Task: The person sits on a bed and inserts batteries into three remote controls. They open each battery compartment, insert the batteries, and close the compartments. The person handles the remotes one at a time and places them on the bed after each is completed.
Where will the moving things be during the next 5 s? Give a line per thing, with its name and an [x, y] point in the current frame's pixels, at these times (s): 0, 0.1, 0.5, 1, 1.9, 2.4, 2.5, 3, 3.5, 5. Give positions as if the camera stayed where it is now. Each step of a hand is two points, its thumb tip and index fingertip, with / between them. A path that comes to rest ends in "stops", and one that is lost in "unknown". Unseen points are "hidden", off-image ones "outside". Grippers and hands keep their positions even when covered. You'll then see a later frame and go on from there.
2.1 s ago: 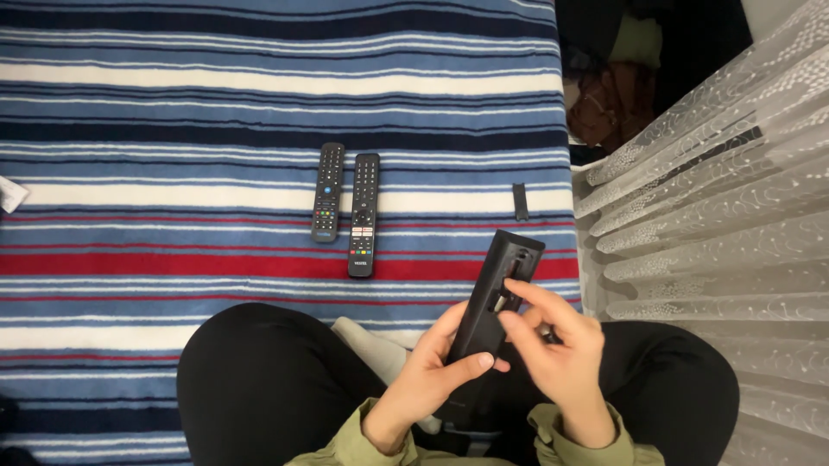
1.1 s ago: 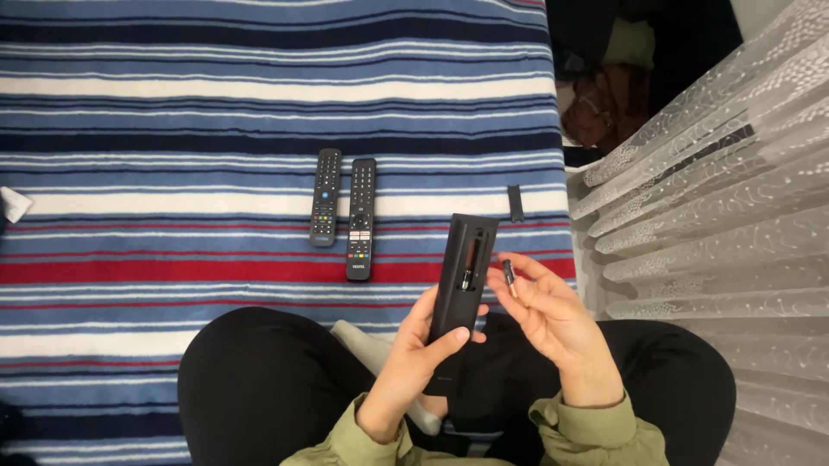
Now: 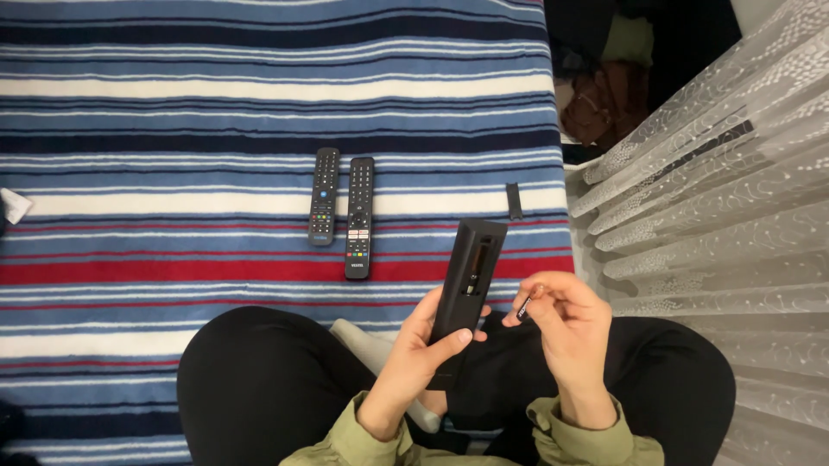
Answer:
long black rectangular remote with red power button: [461, 304] [461, 305] [462, 306] [477, 320] [474, 318] [474, 318] [474, 318] [467, 320] [464, 320] [443, 321]
black and copper battery: [471, 285] [471, 285] [475, 288] [491, 301] [491, 297] hidden hidden hidden hidden hidden
black and copper battery: [525, 307] [520, 310] [527, 289] [502, 282] [535, 271] [504, 281] [501, 282] [492, 276] [487, 280] [449, 267]
left hand: [470, 333]/[469, 290] [470, 333]/[471, 292] [475, 332]/[474, 288] [488, 346]/[489, 297] [485, 342]/[488, 296] [485, 343]/[486, 296] [483, 342]/[484, 295] [478, 342]/[481, 295] [475, 340]/[477, 294] [449, 287]/[453, 297]
right hand: [530, 297]/[524, 288] [518, 303]/[520, 291] [524, 290]/[548, 283] [513, 270]/[517, 258] [548, 253]/[539, 254] [510, 272]/[519, 271] [508, 272]/[514, 265] [505, 269]/[504, 260] [499, 271]/[498, 267] [503, 213]/[510, 199]

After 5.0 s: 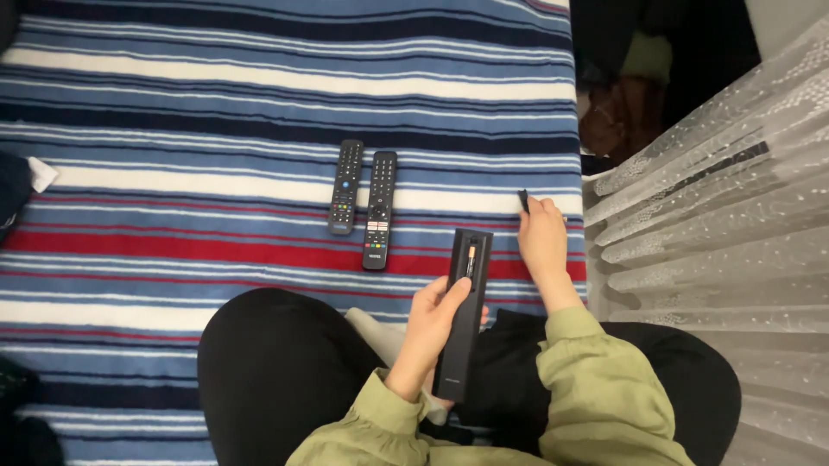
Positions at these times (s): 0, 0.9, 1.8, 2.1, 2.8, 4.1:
narrow black battery cover: [525, 203] [480, 263] [515, 268] [511, 262] [494, 268] [470, 265]
black and copper battery: [470, 261] hidden [477, 261] [491, 265] hidden hidden
left hand: [470, 281]/[472, 292] [484, 300]/[476, 290] [481, 298]/[475, 286] [490, 307]/[484, 292] [496, 309]/[490, 295] [469, 299]/[468, 287]
right hand: [522, 213]/[529, 200] [483, 263]/[484, 236] [512, 277]/[537, 237] [497, 272]/[505, 244] [488, 282]/[499, 247] [458, 281]/[458, 253]

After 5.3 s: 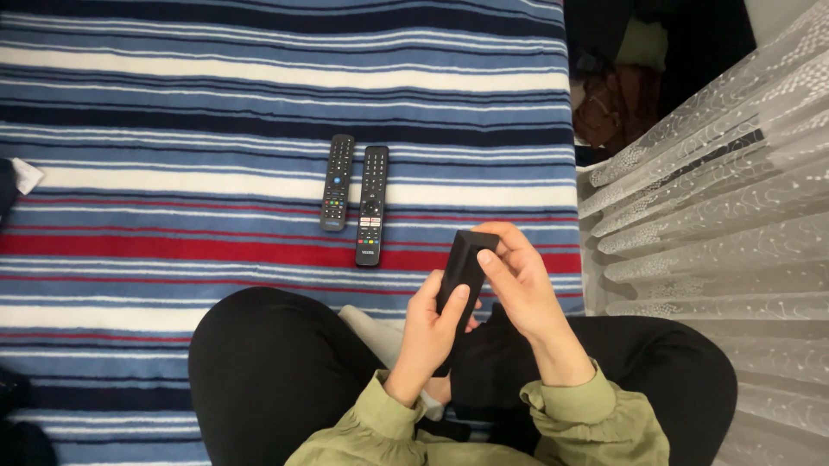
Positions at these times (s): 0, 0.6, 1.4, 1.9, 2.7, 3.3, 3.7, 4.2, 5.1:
long black rectangular remote with red power button: [457, 298] [453, 301] [450, 310] [457, 310] [458, 314] [456, 346] [489, 275] [508, 309] [522, 314]
narrow black battery cover: [475, 264] [472, 268] [458, 273] [469, 284] [470, 290] [470, 295] hidden hidden hidden
left hand: [463, 285]/[468, 292] [460, 282]/[465, 290] [452, 264]/[447, 241] [467, 290]/[457, 236] [483, 315]/[474, 263] [480, 299]/[476, 257] [417, 263]/[452, 249] [508, 331]/[495, 318] [524, 378]/[495, 343]
right hand: [481, 255]/[471, 231] [473, 259]/[469, 237] [462, 267]/[490, 251] [463, 280]/[457, 261] [456, 307]/[458, 289] [467, 288]/[457, 259] [501, 331]/[478, 314] [503, 263]/[494, 244] [527, 251]/[529, 242]

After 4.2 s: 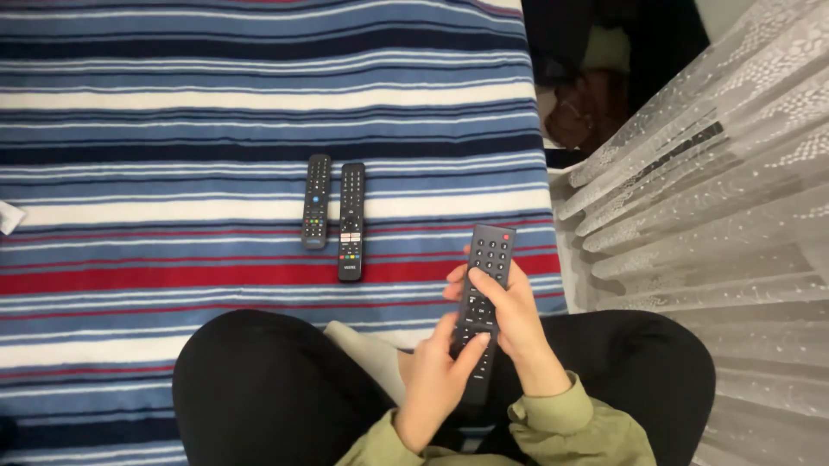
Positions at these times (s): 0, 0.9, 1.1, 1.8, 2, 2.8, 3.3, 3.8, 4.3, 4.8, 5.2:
long black rectangular remote with red power button: [481, 315] [494, 319] [495, 321] [484, 312] [482, 310] [486, 175] [493, 180] stops
black Vestel remote with white app buttons: [351, 221] [351, 221] [351, 221] [351, 221] [351, 221] [354, 223] [416, 232] [477, 312] [490, 315] stops
left hand: [484, 337]/[471, 325] [504, 382]/[475, 350] [505, 384]/[476, 355] [478, 334]/[486, 332] [472, 330]/[480, 337] [373, 242]/[345, 245] [437, 269]/[410, 244] [495, 349]/[468, 330] stops
right hand: [473, 270]/[465, 251] [494, 257]/[497, 248] [493, 259]/[503, 263] [505, 249]/[483, 248] [503, 247]/[483, 247] [476, 193]/[485, 200] [465, 218]/[467, 204] [479, 262]/[473, 260] [488, 259]/[488, 267] [497, 255]/[483, 268] [488, 263]/[474, 261]

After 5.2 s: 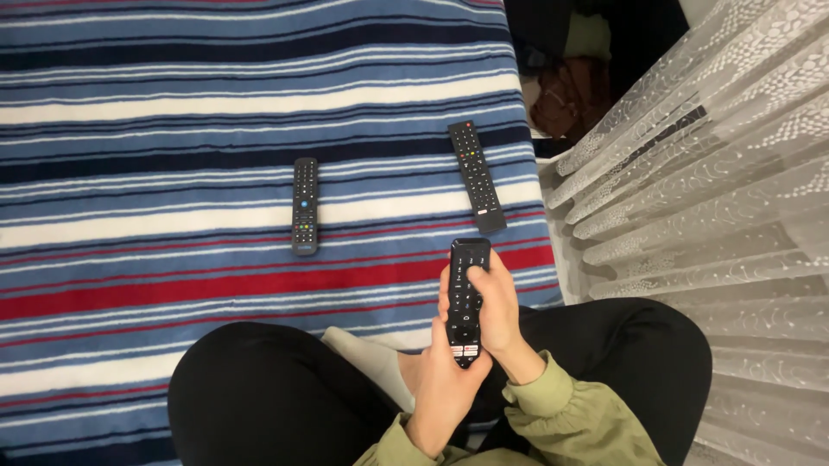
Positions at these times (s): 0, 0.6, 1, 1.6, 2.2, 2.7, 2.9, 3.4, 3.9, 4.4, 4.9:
black Vestel remote with white app buttons: [466, 316] [467, 315] [464, 314] [440, 290] [441, 205] [427, 187] stops
rounded black remote with blue button: [304, 206] [304, 206] [304, 206] [304, 206] [303, 212] [411, 251] [419, 313] [414, 317] [408, 315] [405, 313] [408, 308]
left hand: [487, 348]/[460, 330] [487, 348]/[456, 316] [482, 346]/[454, 321] [462, 338]/[429, 289] [325, 232]/[299, 219] [448, 276]/[406, 226] [459, 338]/[425, 279] [453, 341]/[411, 292] [448, 339]/[407, 292] [442, 335]/[404, 294] [444, 333]/[410, 283]
right hand: [468, 265]/[455, 264] [455, 280]/[459, 260] [458, 279]/[460, 260] [426, 285]/[438, 268] [432, 206]/[455, 176] [438, 222]/[426, 209] [427, 279]/[431, 270] [418, 288]/[411, 275] [411, 294]/[397, 274] [414, 301]/[394, 281] [420, 289]/[404, 279]

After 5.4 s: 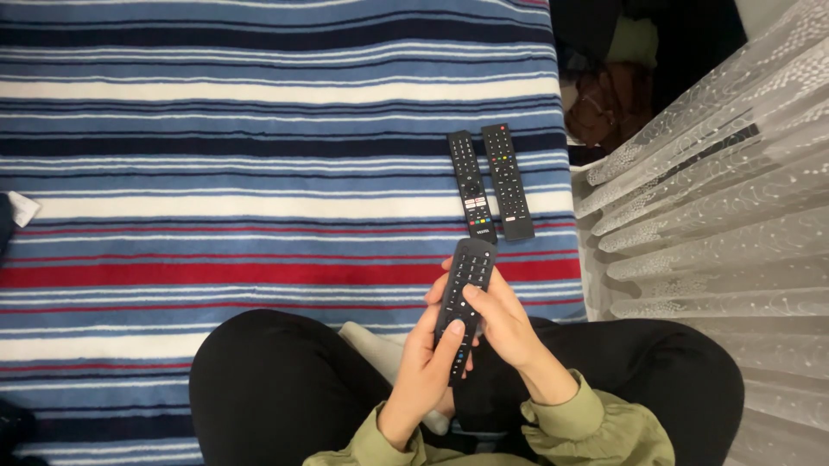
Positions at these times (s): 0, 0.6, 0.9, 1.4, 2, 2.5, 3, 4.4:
rounded black remote with blue button: [462, 311] [396, 263] [392, 269] [389, 280] [396, 281] [401, 281] [415, 289] [420, 292]
rounded black battery cover: hidden hidden [409, 325] [405, 333] [481, 307] hidden hidden hidden
left hand: [460, 323]/[468, 305] [408, 260]/[426, 251] [409, 269]/[425, 258] [415, 282]/[418, 271] [411, 282]/[430, 243] [409, 277]/[446, 254] [429, 286]/[466, 275] [437, 292]/[465, 273]
right hand: [466, 286]/[445, 266] [416, 340]/[408, 295] [415, 343]/[413, 305] [416, 351]/[409, 324] [494, 285]/[484, 272] [419, 349]/[424, 330] [426, 353]/[441, 350] [432, 352]/[453, 355]

